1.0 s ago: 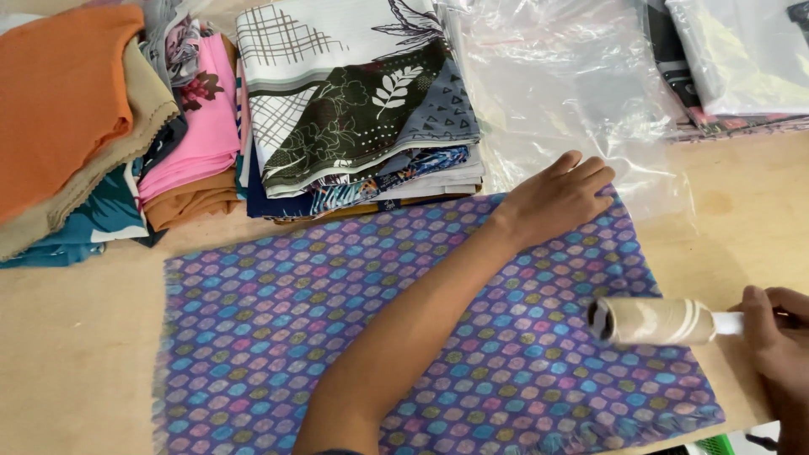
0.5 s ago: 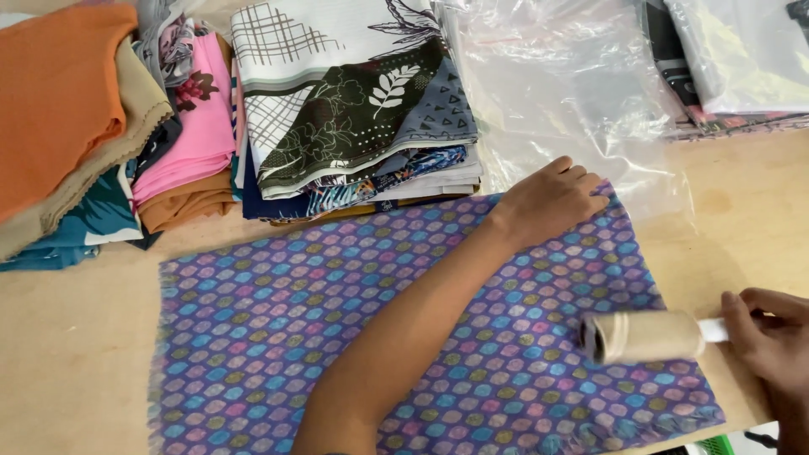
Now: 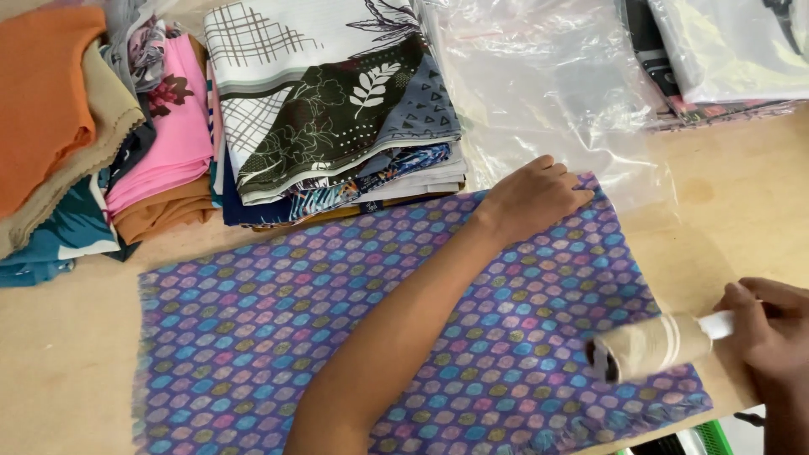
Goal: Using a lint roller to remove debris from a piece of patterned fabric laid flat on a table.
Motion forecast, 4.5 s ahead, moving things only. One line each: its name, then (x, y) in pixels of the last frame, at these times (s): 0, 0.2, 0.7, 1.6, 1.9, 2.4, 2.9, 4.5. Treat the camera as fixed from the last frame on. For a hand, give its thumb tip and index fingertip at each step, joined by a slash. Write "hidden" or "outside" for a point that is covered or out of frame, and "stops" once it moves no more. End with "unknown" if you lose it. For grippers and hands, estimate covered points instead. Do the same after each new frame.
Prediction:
lint roller with white handle: (665, 344) (652, 344) (664, 326) (653, 342) (648, 343) (651, 308) (664, 358) (660, 332)
left hand: (568, 191)/(564, 210) (566, 192)/(576, 204) (567, 194)/(565, 209) (566, 195)/(567, 209) (564, 195)/(569, 206) (561, 194)/(581, 201) stops
right hand: (733, 288)/(718, 318) (714, 287)/(717, 325) (750, 282)/(727, 320) (716, 286)/(714, 323) (707, 289)/(714, 322) (735, 280)/(723, 314) (728, 298)/(722, 323) (737, 292)/(729, 320)

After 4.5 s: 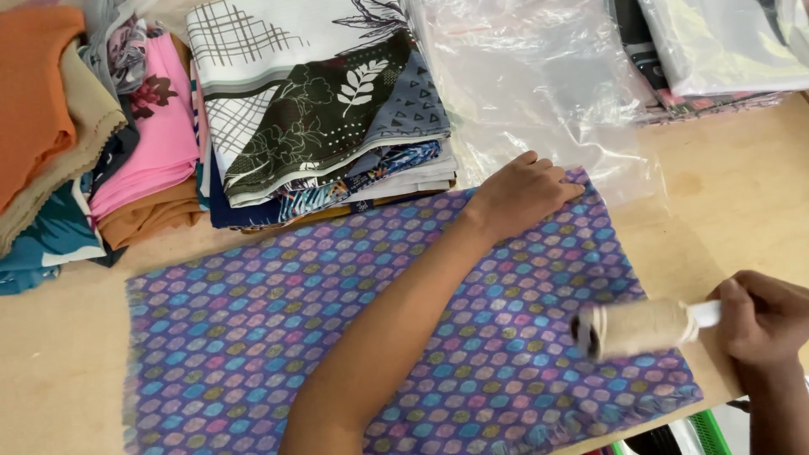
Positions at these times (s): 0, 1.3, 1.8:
lint roller with white handle: (650, 326) (563, 71) (324, 120)
left hand: (554, 190)/(575, 195) (559, 180)/(571, 196) (194, 298)/(173, 250)
right hand: (725, 285)/(717, 312) (634, 79)/(596, 110) (422, 149)/(413, 90)

